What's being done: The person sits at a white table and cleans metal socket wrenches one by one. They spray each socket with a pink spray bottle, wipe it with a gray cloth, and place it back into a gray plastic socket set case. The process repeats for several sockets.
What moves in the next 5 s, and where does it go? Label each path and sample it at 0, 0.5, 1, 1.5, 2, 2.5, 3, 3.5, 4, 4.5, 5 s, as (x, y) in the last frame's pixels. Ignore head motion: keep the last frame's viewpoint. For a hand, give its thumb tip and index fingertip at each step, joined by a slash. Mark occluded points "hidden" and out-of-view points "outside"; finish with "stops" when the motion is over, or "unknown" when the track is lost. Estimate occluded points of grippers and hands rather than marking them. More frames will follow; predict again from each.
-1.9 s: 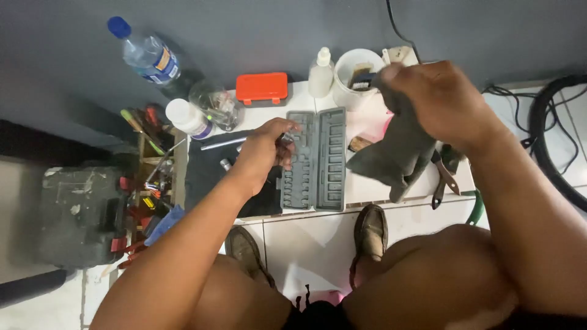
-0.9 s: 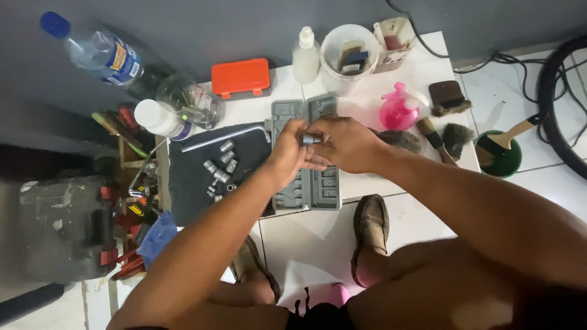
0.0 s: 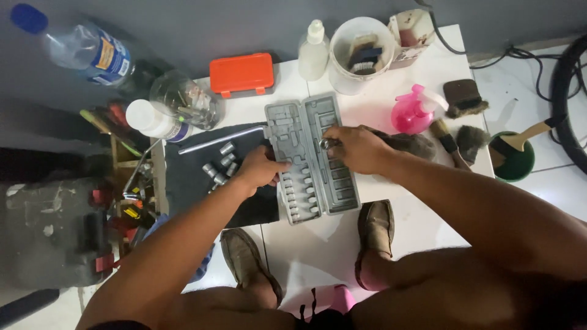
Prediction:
chrome metal socket: (328, 144) (329, 127) (319, 125) (317, 123) (320, 173) (319, 174) (318, 145) (313, 143) (316, 143) (317, 145) (317, 132)
gray plastic socket set case: (312, 159) (299, 162) (298, 161) (299, 161) (291, 155) stops
left hand: (288, 163)/(275, 156) (280, 168)/(258, 146) (278, 166)/(259, 146) (279, 164)/(260, 144) (274, 161)/(254, 141) (272, 161)/(253, 141) (272, 162)/(257, 142) stops
right hand: (328, 151)/(325, 135) (332, 133)/(328, 118) (326, 130)/(321, 115) (323, 130)/(319, 122) (322, 178)/(315, 168) (319, 176)/(315, 168) (323, 149)/(318, 139) (319, 148)/(313, 141) (318, 142)/(325, 137) (322, 149)/(319, 140) (322, 136)/(321, 128)

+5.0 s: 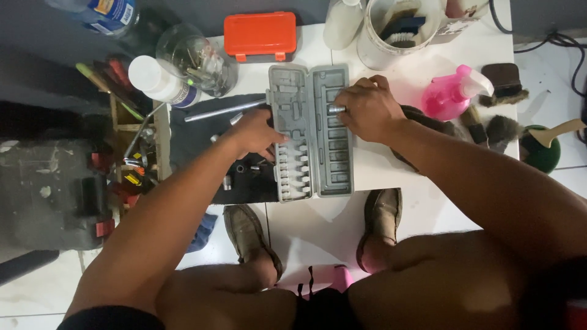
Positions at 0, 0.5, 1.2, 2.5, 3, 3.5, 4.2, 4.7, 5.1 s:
chrome metal socket: (337, 109) (336, 96) (333, 125) (334, 154) (335, 142) (334, 132) (335, 121) stops
right hand: (342, 114)/(341, 105) (342, 102)/(339, 94) (336, 127)/(335, 118) (339, 159)/(341, 156) (342, 144)/(344, 140) (341, 134)/(340, 131) (340, 124)/(334, 107) (344, 122)/(343, 121) (339, 119)/(334, 113)

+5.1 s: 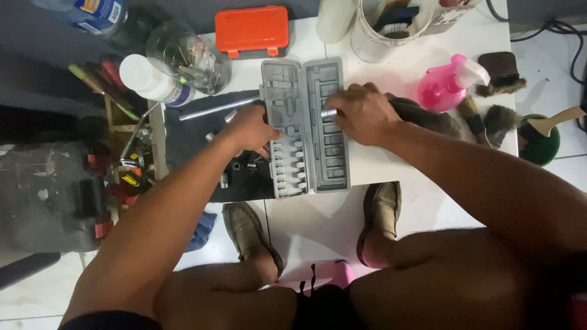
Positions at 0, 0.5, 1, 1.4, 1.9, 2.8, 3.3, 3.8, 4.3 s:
chrome metal socket: hidden hidden hidden hidden hidden (266, 114) (278, 74) (263, 122) (234, 141)
pink spray bottle: (446, 85) (446, 85) (446, 85) (446, 85) (446, 85) (446, 85) (459, 70) (380, 236) (373, 297)
left hand: (283, 134)/(265, 114) (285, 131)/(264, 114) (283, 130)/(266, 115) (255, 125)/(251, 118) (219, 155)/(225, 150) (272, 125)/(264, 115) (282, 75)/(286, 84) (249, 130)/(281, 120) (217, 148)/(249, 123)
right hand: (335, 113)/(329, 106) (337, 112)/(330, 94) (340, 104)/(339, 102) (333, 113)/(333, 108) (270, 144)/(272, 141) (450, 94)/(475, 22) (469, 59)/(481, 44) (365, 203)/(344, 169) (322, 283)/(320, 285)

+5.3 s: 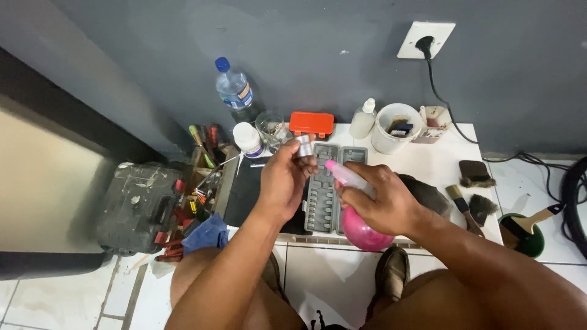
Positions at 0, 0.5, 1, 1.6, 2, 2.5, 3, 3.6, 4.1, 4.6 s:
gray cloth: (426, 195) (426, 195) (426, 195) (426, 195) (426, 195) (426, 195) (426, 195) (426, 195) (419, 204) (355, 198)
chrome metal socket: (305, 146) (299, 152) (304, 155) (305, 159) (304, 162) (312, 157) (321, 159) (319, 158) (321, 161) hidden
pink spray bottle: (364, 213) (365, 210) (364, 211) (360, 209) (362, 210) (367, 182) (392, 154) stops
left hand: (298, 145)/(310, 139) (291, 146)/(303, 141) (293, 145)/(311, 147) (291, 148)/(321, 159) (295, 152)/(311, 165) (317, 155)/(318, 167) (325, 153)/(321, 167) (324, 154)/(321, 164) (323, 160)/(325, 167) (330, 181)/(325, 189)
right hand: (340, 194)/(344, 197) (345, 191)/(346, 196) (341, 191)/(345, 195) (334, 193)/(339, 191) (336, 192)/(345, 193) (365, 167)/(369, 158) (397, 154)/(396, 147) (400, 160)/(415, 156) (422, 191)/(419, 184) (336, 174)/(350, 141)

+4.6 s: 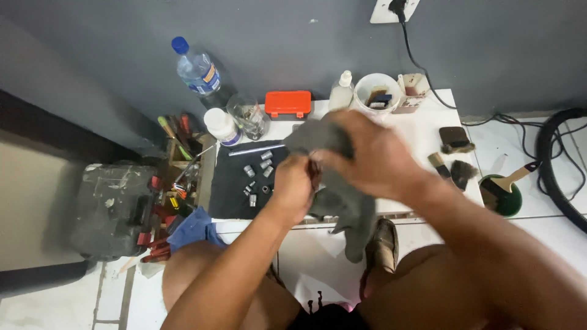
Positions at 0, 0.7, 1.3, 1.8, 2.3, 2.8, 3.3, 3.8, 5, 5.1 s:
gray cloth: (338, 179) (316, 174) (362, 154) (355, 166) (379, 126) (336, 161) (335, 139) (330, 166) (331, 142) (323, 140)
left hand: (312, 163)/(307, 172) (292, 143)/(299, 155) (312, 152)/(304, 139) (328, 162)/(336, 158) (295, 140)/(302, 153) (313, 152)/(311, 153) (309, 151)/(319, 147) (320, 163)/(323, 137) (299, 223)/(330, 134) (351, 245)/(339, 141)
right hand: (316, 156)/(328, 119) (314, 128)/(323, 141) (325, 139)/(328, 137) (331, 133)/(328, 143) (363, 109)/(355, 99) (327, 123)/(308, 132) (315, 134)/(305, 131) (308, 133)/(303, 130) (311, 136)/(315, 127) (325, 125)/(323, 138)

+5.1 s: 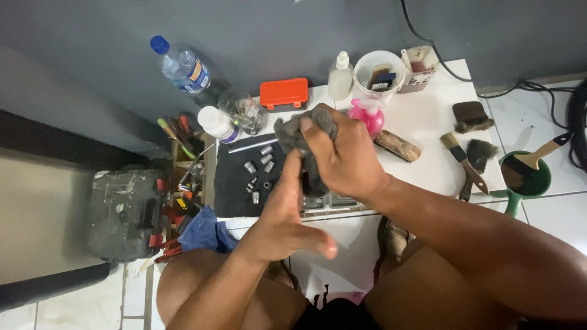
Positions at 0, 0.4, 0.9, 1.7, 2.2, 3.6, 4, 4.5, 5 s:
gray cloth: (303, 142) (312, 176) (323, 165) (335, 166) (345, 167) (380, 179) stops
chrome metal socket: hidden hidden (320, 150) (333, 158) (338, 169) (318, 148) (320, 140) stops
wooden scrub brush: (398, 146) (398, 146) (398, 146) hidden hidden (394, 141) (404, 138) (378, 72) (364, 74)
left hand: (336, 261)/(323, 139) (265, 176)/(311, 123) (349, 249)/(327, 149) (329, 166)/(339, 153) (341, 172)/(347, 161) (319, 155)/(321, 150) (321, 143)/(324, 140) (319, 144)/(326, 141) (316, 144)/(318, 139)
right hand: (309, 121)/(311, 136) (298, 154)/(292, 133) (316, 121)/(309, 134) (323, 128)/(314, 132) (341, 135)/(330, 133) (400, 155)/(405, 149) (409, 149)/(418, 139) (395, 72)/(380, 63) (377, 103)/(389, 106)

